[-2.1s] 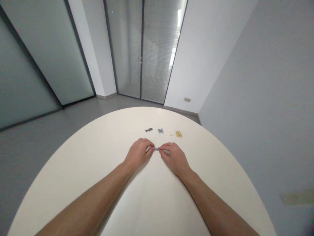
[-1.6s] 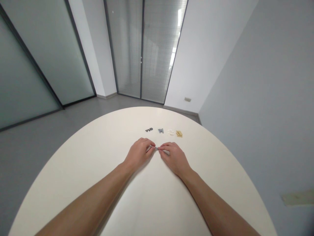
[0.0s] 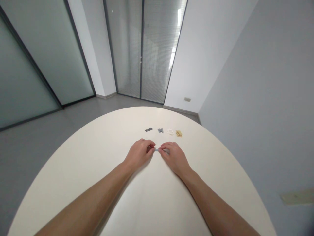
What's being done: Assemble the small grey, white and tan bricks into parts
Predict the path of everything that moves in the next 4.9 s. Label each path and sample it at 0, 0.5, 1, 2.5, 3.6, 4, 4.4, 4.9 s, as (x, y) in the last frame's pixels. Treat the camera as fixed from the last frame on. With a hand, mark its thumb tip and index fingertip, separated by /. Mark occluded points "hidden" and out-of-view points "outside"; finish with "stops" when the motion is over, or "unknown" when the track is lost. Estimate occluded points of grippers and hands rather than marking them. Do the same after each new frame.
small grey brick assembly: (157, 149) (157, 149) (157, 150) (156, 149) (155, 149) (157, 140) (158, 131) (159, 130)
right hand: (161, 150)/(159, 150) (161, 150)/(159, 150) (161, 150)/(159, 151) (161, 151)/(159, 152) (159, 152)/(155, 151) (159, 142)/(157, 143) (159, 132)/(158, 133) (160, 131)/(159, 132)

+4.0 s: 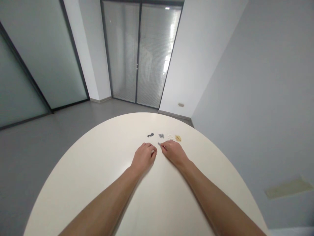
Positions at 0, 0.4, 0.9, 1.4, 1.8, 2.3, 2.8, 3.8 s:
small grey brick assembly: (160, 144) (160, 136) (161, 135) hidden hidden hidden hidden hidden
left hand: (156, 152)/(157, 152) (155, 151)/(157, 152) (155, 151)/(157, 153) (155, 151)/(157, 153) (156, 152)/(158, 153) (160, 160)/(161, 152) (160, 162)/(162, 152) (160, 162)/(162, 152)
right hand: (162, 146)/(160, 147) (162, 137)/(160, 138) (162, 136)/(160, 137) (162, 136)/(160, 138) (161, 140)/(161, 139) (164, 152)/(163, 145) (163, 157)/(166, 147) (163, 158)/(165, 147)

